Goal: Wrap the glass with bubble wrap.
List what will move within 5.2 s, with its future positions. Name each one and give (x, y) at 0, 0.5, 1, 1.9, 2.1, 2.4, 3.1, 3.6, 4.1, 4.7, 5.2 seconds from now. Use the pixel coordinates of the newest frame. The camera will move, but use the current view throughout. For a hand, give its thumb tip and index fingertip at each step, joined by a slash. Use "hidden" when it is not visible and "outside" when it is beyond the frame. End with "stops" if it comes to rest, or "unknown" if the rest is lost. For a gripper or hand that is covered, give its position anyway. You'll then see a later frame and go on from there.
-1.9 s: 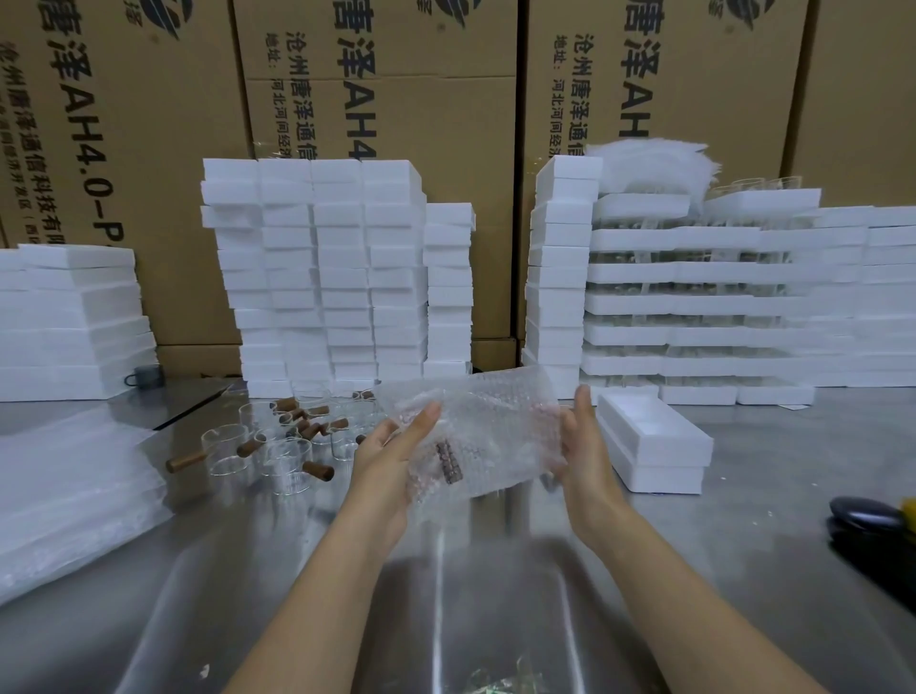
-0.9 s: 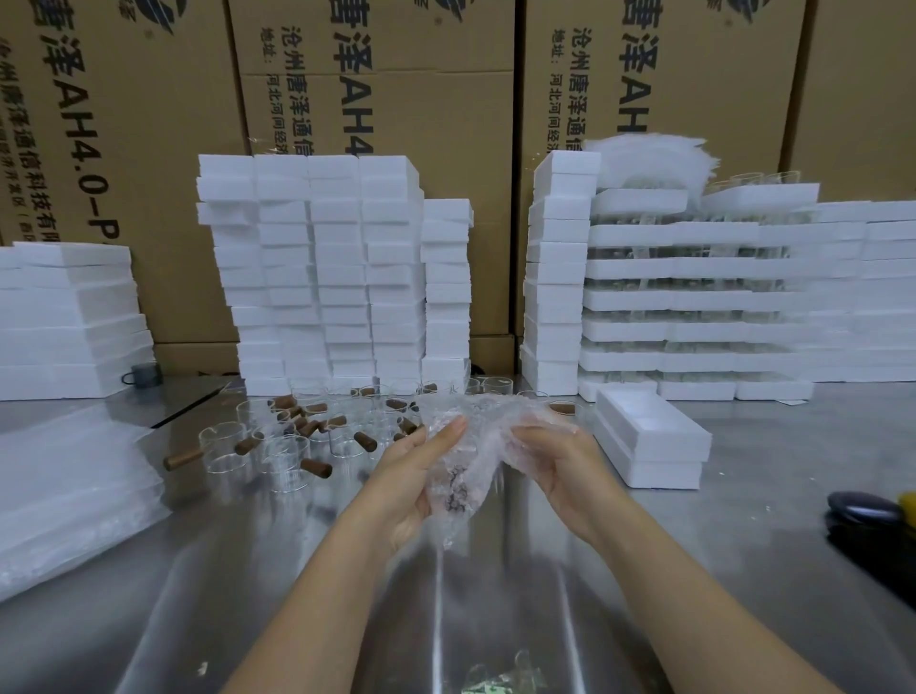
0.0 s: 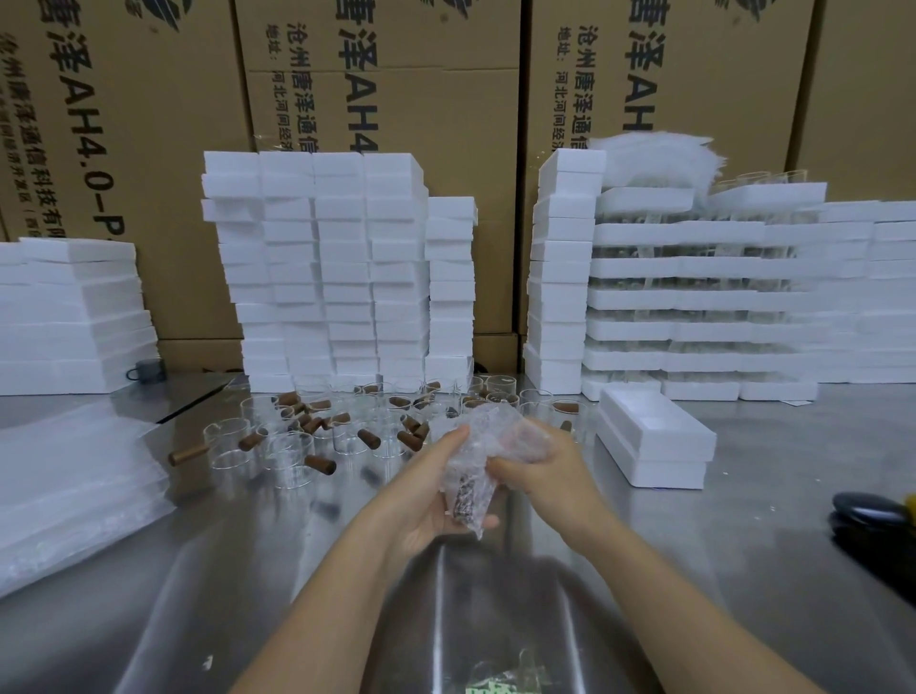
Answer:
bubble-wrapped glass cup with wooden handle: (479, 458) (467, 466) (458, 465) (463, 470) (467, 477) (467, 475) (453, 474) (458, 486) (451, 475) (457, 463) (434, 436)
left hand: (475, 430)/(494, 450) (472, 431)/(483, 445) (482, 429)/(467, 435) (479, 432)/(482, 438) (489, 439)/(505, 458) (486, 431)/(499, 449) (471, 419)/(497, 450) (481, 430)/(475, 437) (463, 422)/(465, 438) (452, 426)/(480, 450) (437, 416)/(440, 419)
right hand: (490, 465)/(483, 434) (491, 447)/(487, 464) (489, 465)/(470, 438) (478, 460)/(493, 428) (480, 458)/(489, 434) (490, 449)/(497, 444) (478, 460)/(468, 444) (497, 489)/(470, 494) (473, 485)/(447, 488) (477, 473)/(456, 480) (579, 426)/(593, 395)

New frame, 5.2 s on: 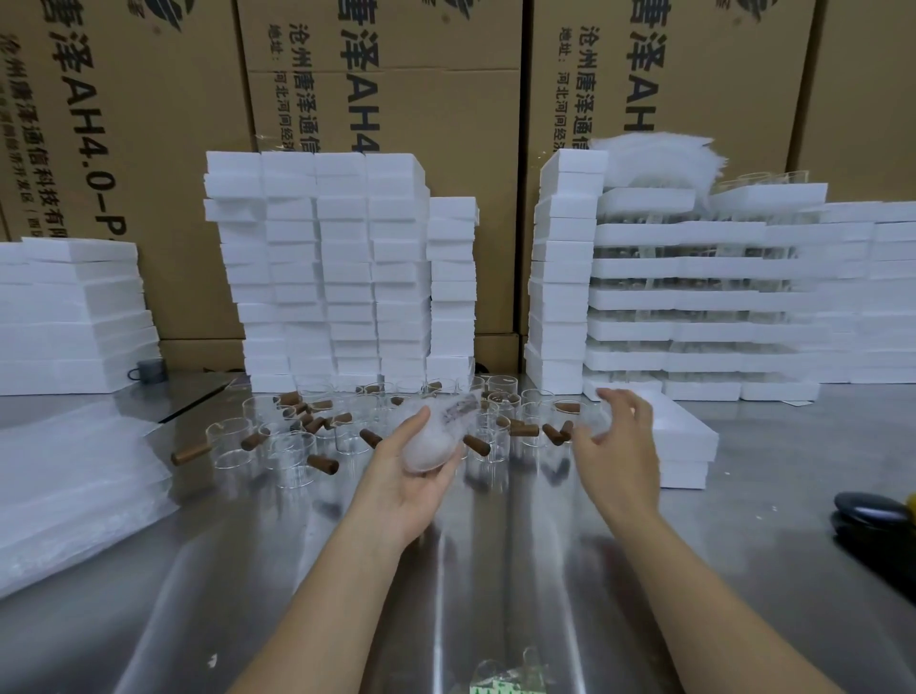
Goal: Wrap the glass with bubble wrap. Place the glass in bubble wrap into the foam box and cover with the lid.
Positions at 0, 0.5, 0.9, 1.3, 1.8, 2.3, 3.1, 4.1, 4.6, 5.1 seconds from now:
bubble-wrapped glass cup with wooden handle: (437, 435) (425, 421) (383, 388) (481, 454) (489, 465) (483, 470) (479, 479) stops
white foam box base: (670, 425) (631, 381) (487, 488) (499, 503) stops
white foam box lid: (678, 474) (678, 474) (678, 474) (678, 474) (678, 474) (678, 474) (552, 347) (497, 426) (506, 446) (498, 456)
left hand: (440, 415)/(442, 419) (427, 402)/(432, 417) (403, 384)/(387, 399) (491, 482)/(461, 429) (473, 441)/(462, 408) (456, 440)/(465, 429) (403, 443)/(407, 417) (396, 424)/(409, 413) (427, 420)/(434, 417) (421, 430)/(426, 432)
right hand: (581, 425)/(595, 394) (601, 414)/(625, 398) (512, 453)/(558, 486) (528, 481)/(559, 493) (528, 470)/(535, 479) (513, 462)/(517, 468) (566, 424)/(570, 379) (561, 400)/(564, 427) (564, 405)/(549, 420) (562, 403)/(557, 431)

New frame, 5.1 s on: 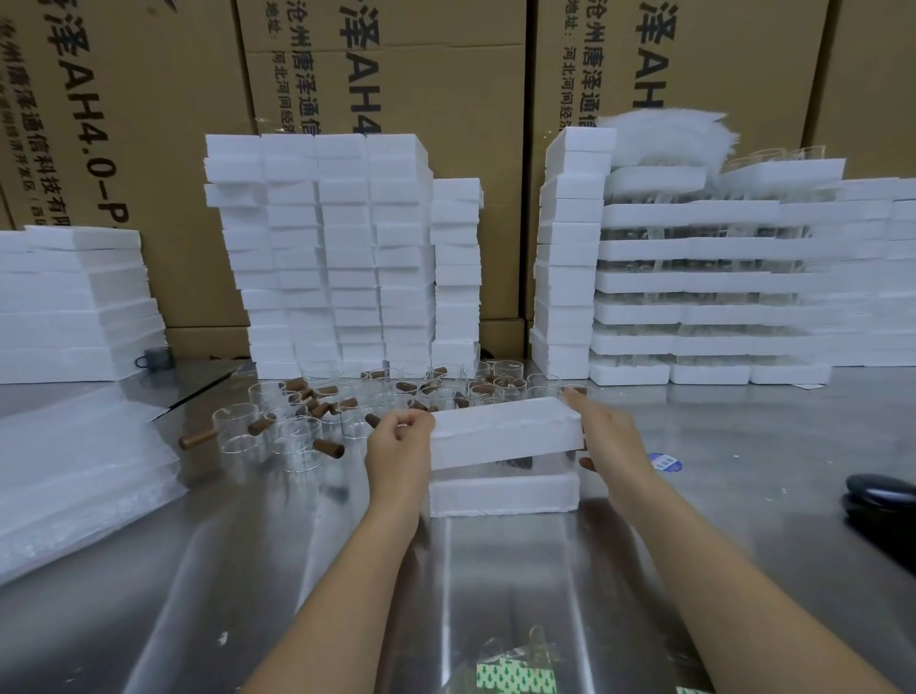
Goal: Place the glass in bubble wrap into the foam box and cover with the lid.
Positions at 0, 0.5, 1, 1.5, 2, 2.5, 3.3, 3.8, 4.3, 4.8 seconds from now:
white foam box base: (504, 492) (505, 497) (507, 498) (507, 497) (501, 483) (494, 454) (512, 371) (504, 350) hidden hidden
white foam box lid: (504, 434) (506, 447) (508, 447) (506, 446) (503, 433) (484, 406) (514, 326) (502, 309) hidden hidden
left hand: (426, 414)/(431, 416) (439, 421)/(439, 416) (437, 425)/(429, 432) (434, 421)/(436, 450) (451, 415)/(442, 421) (424, 407)/(428, 419) (461, 315)/(460, 327) (448, 304)/(450, 316) unknown
right hand: (568, 386)/(563, 414) (562, 418)/(565, 430) (557, 419)/(558, 435) (555, 421)/(553, 432) (556, 421)/(551, 425) (538, 358)/(523, 361) (571, 369)/(564, 301) (549, 354)/(553, 296) unknown

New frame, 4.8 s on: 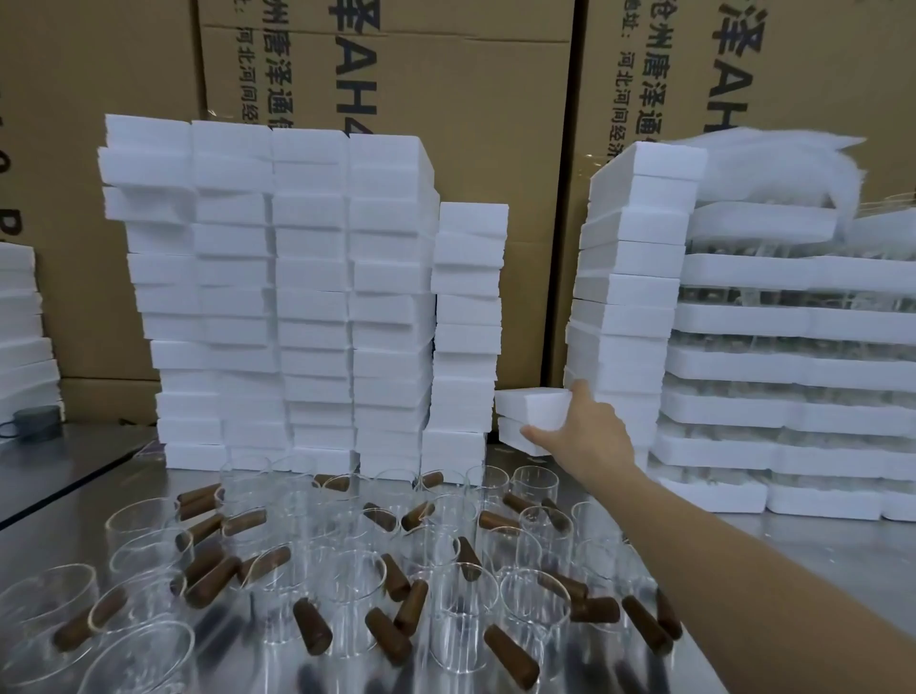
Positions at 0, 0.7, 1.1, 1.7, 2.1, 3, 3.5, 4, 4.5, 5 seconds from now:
two-piece white foam box: (471, 235) (471, 235) (471, 235) (471, 235) (471, 235) (675, 434) outside stops

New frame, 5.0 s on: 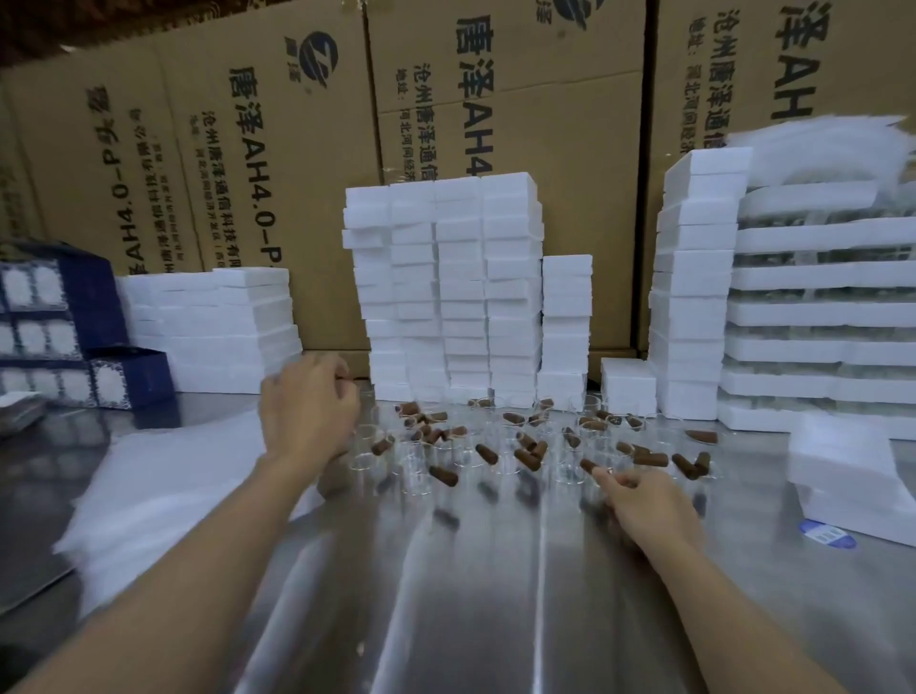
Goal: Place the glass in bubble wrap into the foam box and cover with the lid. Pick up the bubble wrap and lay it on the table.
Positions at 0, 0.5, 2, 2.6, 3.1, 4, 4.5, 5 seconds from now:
bubble wrap bag: (179, 494) (207, 485) (495, 542) stops
glass cup with wooden handle: (600, 472) (598, 471) (577, 394) (577, 358) (571, 357) (602, 397) (598, 389) (593, 385)
left hand: (339, 380)/(342, 376) (196, 449)/(189, 451) (593, 421)/(611, 429) (579, 375)/(591, 409) (584, 382)/(589, 422) (594, 417)/(619, 420) (612, 424)/(626, 423) (611, 422)/(618, 423)
right hand: (596, 464)/(606, 506) (590, 465)/(603, 508) (600, 431)/(590, 423) (586, 445)/(566, 445) (575, 451)/(565, 469) (616, 405)/(627, 384) (630, 404)/(608, 385) (630, 401)/(594, 393)

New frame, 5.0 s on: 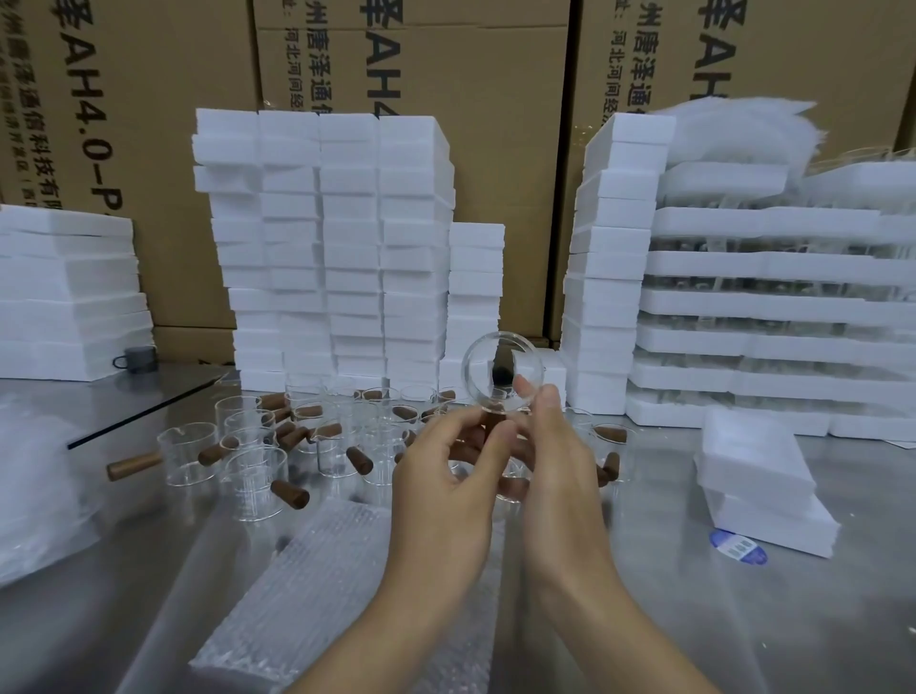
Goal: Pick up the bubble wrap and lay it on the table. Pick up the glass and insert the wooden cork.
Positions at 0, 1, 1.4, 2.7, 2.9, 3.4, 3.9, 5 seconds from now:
bubble wrap bag: (343, 598) (343, 598) (343, 598) (382, 618) (384, 613) (431, 515) (416, 431) (539, 488)
glass cup with wooden handle: (502, 373) (483, 399) (482, 415) (538, 394) (530, 397) (498, 431) (484, 468) hidden
left hand: (512, 420)/(521, 421) (458, 401)/(524, 431) (459, 409)/(524, 441) (487, 521)/(451, 545) (485, 552)/(440, 558) (418, 405)/(431, 437) (501, 447)/(499, 459) (494, 424)/(473, 392)
right hand: (536, 390)/(490, 380) (482, 443)/(511, 377) (474, 453)/(506, 378) (548, 422)/(531, 444) (536, 427)/(517, 445) (515, 456)/(508, 483) (490, 497)/(513, 529) unknown

